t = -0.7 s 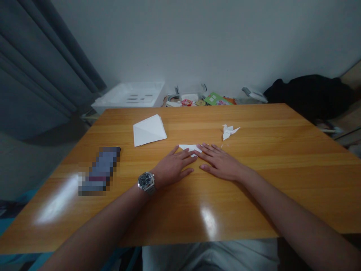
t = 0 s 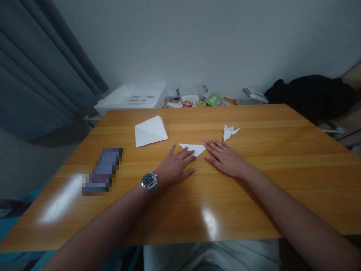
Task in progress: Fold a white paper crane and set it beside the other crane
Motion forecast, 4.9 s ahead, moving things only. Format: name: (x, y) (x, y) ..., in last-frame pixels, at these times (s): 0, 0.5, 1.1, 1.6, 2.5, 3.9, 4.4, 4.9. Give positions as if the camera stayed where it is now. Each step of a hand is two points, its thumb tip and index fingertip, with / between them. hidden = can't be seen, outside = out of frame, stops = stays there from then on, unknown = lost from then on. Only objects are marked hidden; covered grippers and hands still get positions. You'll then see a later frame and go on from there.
white paper being folded: (193, 149) (196, 148) (195, 158) (196, 159) (197, 159) (197, 151) (197, 154) (193, 160)
left hand: (196, 171)/(197, 159) (193, 163)/(193, 150) (193, 166)/(195, 156) (193, 163)/(196, 158) (194, 161)/(195, 159) (192, 155)/(191, 153) (191, 154)/(190, 153) (194, 157)/(193, 153)
right hand: (207, 159)/(203, 145) (202, 176)/(195, 160) (207, 163)/(198, 159) (206, 163)/(199, 161) (204, 162)/(200, 159) (201, 163)/(197, 156) (201, 160)/(200, 159) (199, 162)/(197, 161)

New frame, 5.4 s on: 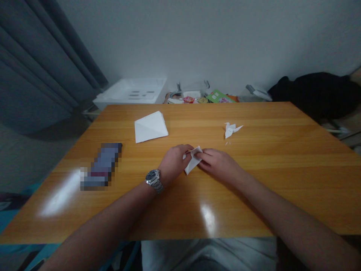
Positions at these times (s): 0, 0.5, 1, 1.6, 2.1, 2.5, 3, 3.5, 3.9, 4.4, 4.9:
white paper being folded: (193, 160) (194, 162) (193, 162) (196, 160) (191, 159) (193, 162) (196, 162) (197, 160) (197, 160) (198, 163) (202, 167)
left hand: (190, 154)/(195, 153) (191, 154)/(195, 155) (193, 153)/(198, 153) (194, 145)/(200, 153) (192, 147)/(190, 150) (193, 146)/(189, 148) (196, 148)/(192, 149) (195, 149)/(192, 150) (195, 148)/(192, 152) (197, 151)/(194, 153) (199, 155)/(195, 157)
right hand: (199, 162)/(197, 160) (201, 162)/(195, 158) (202, 161)/(197, 159) (199, 164)/(194, 154) (198, 165)/(194, 160) (204, 157)/(201, 159) (200, 155)/(197, 156) (201, 156)/(198, 155) stops

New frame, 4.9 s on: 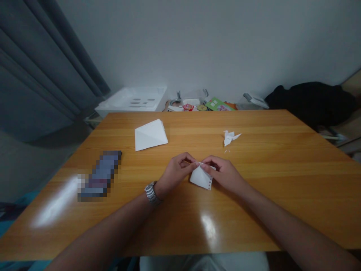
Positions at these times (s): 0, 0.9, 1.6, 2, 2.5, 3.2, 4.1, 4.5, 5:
white paper being folded: (202, 176) (200, 176) (199, 179) (201, 173) (201, 166) (205, 171) (200, 169) (199, 172) (201, 164)
left hand: (199, 163)/(195, 165) (199, 163)/(196, 165) (198, 164)/(196, 165) (199, 163)/(197, 165) (196, 161)/(194, 163) (197, 163)/(195, 165) (201, 168)/(198, 166) stops
right hand: (202, 166)/(201, 168) (202, 166)/(199, 169) (202, 167)/(200, 170) (204, 163)/(202, 167) (208, 159)/(205, 163) (206, 160)/(205, 165) (204, 164)/(202, 167) (203, 165)/(202, 164) (207, 158)/(208, 161)

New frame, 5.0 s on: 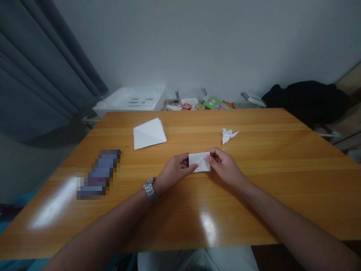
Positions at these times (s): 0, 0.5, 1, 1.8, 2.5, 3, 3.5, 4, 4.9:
white paper being folded: (200, 162) (199, 159) (197, 155) (197, 161) (192, 162) (195, 153) (197, 156) (200, 159) (201, 161)
left hand: (199, 166)/(195, 165) (195, 160)/(190, 158) (189, 151)/(186, 152) (193, 156)/(190, 158) (191, 154)/(189, 154) (197, 162)/(196, 158) (195, 161)/(192, 158) (192, 160)/(188, 147) (198, 176)/(201, 165)
right hand: (206, 156)/(207, 158) (204, 157)/(206, 160) (204, 158)/(206, 161) (204, 156)/(208, 163) (201, 163)/(200, 172) (203, 156)/(202, 165) (204, 156)/(204, 156) (206, 156)/(206, 159) (207, 159)/(204, 153)

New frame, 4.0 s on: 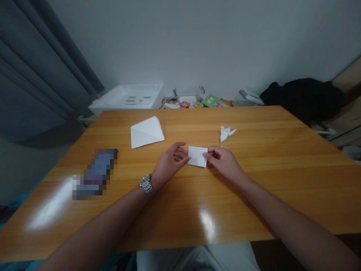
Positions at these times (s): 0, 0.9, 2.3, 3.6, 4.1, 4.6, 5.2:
white paper being folded: (197, 157) (199, 160) (192, 159) (194, 162) (198, 164) stops
left hand: (190, 158)/(186, 145) (196, 175)/(199, 163) (193, 168)/(194, 157) (193, 167)/(196, 160) (196, 179)/(200, 170) (198, 182)/(202, 172) (199, 181)/(205, 171)
right hand: (203, 154)/(204, 157) (205, 157)/(202, 151) (199, 169)/(193, 166) (201, 164)/(197, 165) (204, 161)/(202, 162) (205, 159)/(206, 159) (204, 158)/(206, 159)

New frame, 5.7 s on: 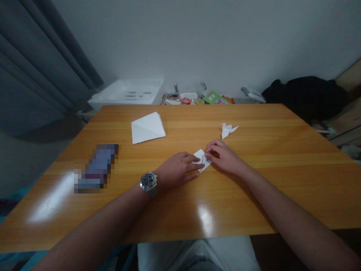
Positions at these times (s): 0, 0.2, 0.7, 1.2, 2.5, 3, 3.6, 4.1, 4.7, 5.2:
left hand: (199, 175)/(205, 167) (199, 175)/(205, 167) (199, 175)/(205, 168) (199, 177)/(205, 169) (200, 181)/(204, 171) (198, 180)/(204, 174) (199, 175)/(204, 166) (200, 176)/(205, 169) (199, 179)/(204, 171) (197, 180)/(204, 172)

